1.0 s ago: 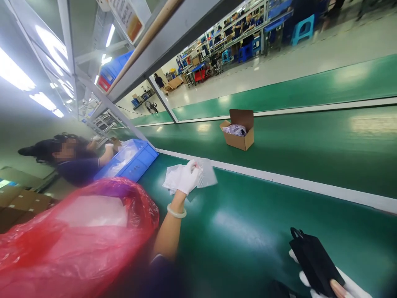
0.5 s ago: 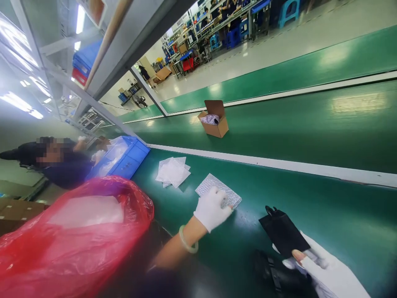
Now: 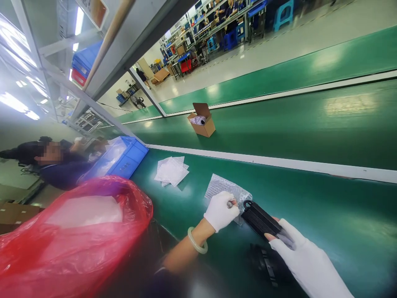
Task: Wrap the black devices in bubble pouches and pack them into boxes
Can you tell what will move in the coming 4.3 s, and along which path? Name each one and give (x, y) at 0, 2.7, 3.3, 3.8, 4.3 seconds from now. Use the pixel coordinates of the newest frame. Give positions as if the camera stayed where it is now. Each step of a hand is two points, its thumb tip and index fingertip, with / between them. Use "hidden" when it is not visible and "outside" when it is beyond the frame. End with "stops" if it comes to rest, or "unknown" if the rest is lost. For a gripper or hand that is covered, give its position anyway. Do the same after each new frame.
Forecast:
black device with cable: (264, 223) (270, 240) (274, 255) (261, 257) (249, 267)
clear bubble pouch: (228, 193) (267, 228) (275, 236) (274, 235) (245, 262)
left hand: (233, 206)/(234, 207) (296, 290)/(292, 283) (271, 260)/(266, 253) outside/(242, 253) (254, 278)/(253, 257)

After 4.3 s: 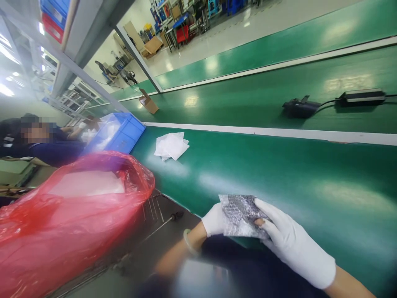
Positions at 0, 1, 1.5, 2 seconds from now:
black device with cable: (247, 219) (254, 224) hidden hidden
clear bubble pouch: (243, 215) (252, 218) outside hidden
left hand: (251, 225)/(250, 212) (270, 252)/(279, 230) unknown
right hand: (265, 227)/(257, 222) (275, 229)/(270, 229) unknown

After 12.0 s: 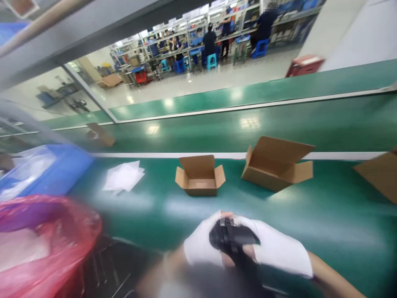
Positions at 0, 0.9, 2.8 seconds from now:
black device with cable: (234, 238) (225, 243) hidden
left hand: (240, 267)/(233, 214) (227, 256)/(225, 238) (125, 190)/(129, 192)
right hand: (240, 246)/(226, 229) (244, 241)/(235, 239) unknown

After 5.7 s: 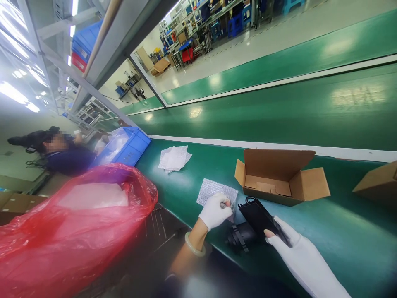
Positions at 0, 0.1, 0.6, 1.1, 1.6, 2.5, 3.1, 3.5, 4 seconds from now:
black device with cable: (259, 220) (256, 220) (256, 221) (259, 221) (259, 219) (245, 230) (261, 244) (246, 238) (242, 245)
clear bubble pouch: (216, 195) (222, 192) (232, 188) (232, 190) (244, 200) (237, 225) (262, 238) (257, 220) (251, 237)
left hand: (229, 211)/(230, 210) (234, 214)/(234, 211) (238, 220)/(241, 218) (250, 229)/(253, 226) (251, 236)/(253, 228) (259, 260)/(257, 264) (242, 234)/(241, 236) (230, 254)/(220, 232) (239, 273)/(223, 229)
right hand: (266, 226)/(264, 216) (264, 227)/(263, 215) (261, 228)/(257, 216) (261, 229)/(257, 214) (258, 227)/(254, 211) (263, 237)/(256, 228) (276, 281)/(269, 280) (264, 234)/(266, 226) (272, 259)/(265, 246)

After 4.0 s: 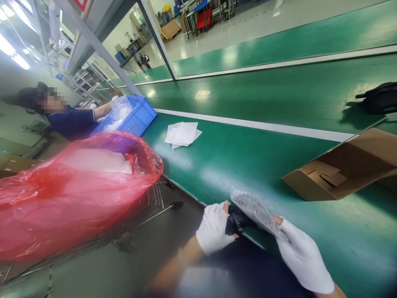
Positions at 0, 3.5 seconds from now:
black device with cable: (245, 217) (290, 155)
clear bubble pouch: (256, 211) (288, 157)
small cardboard box: (338, 168) (298, 150)
left hand: (239, 238)/(228, 202) (271, 182)/(275, 148)
right hand: (275, 230)/(269, 219) (309, 166)/(271, 160)

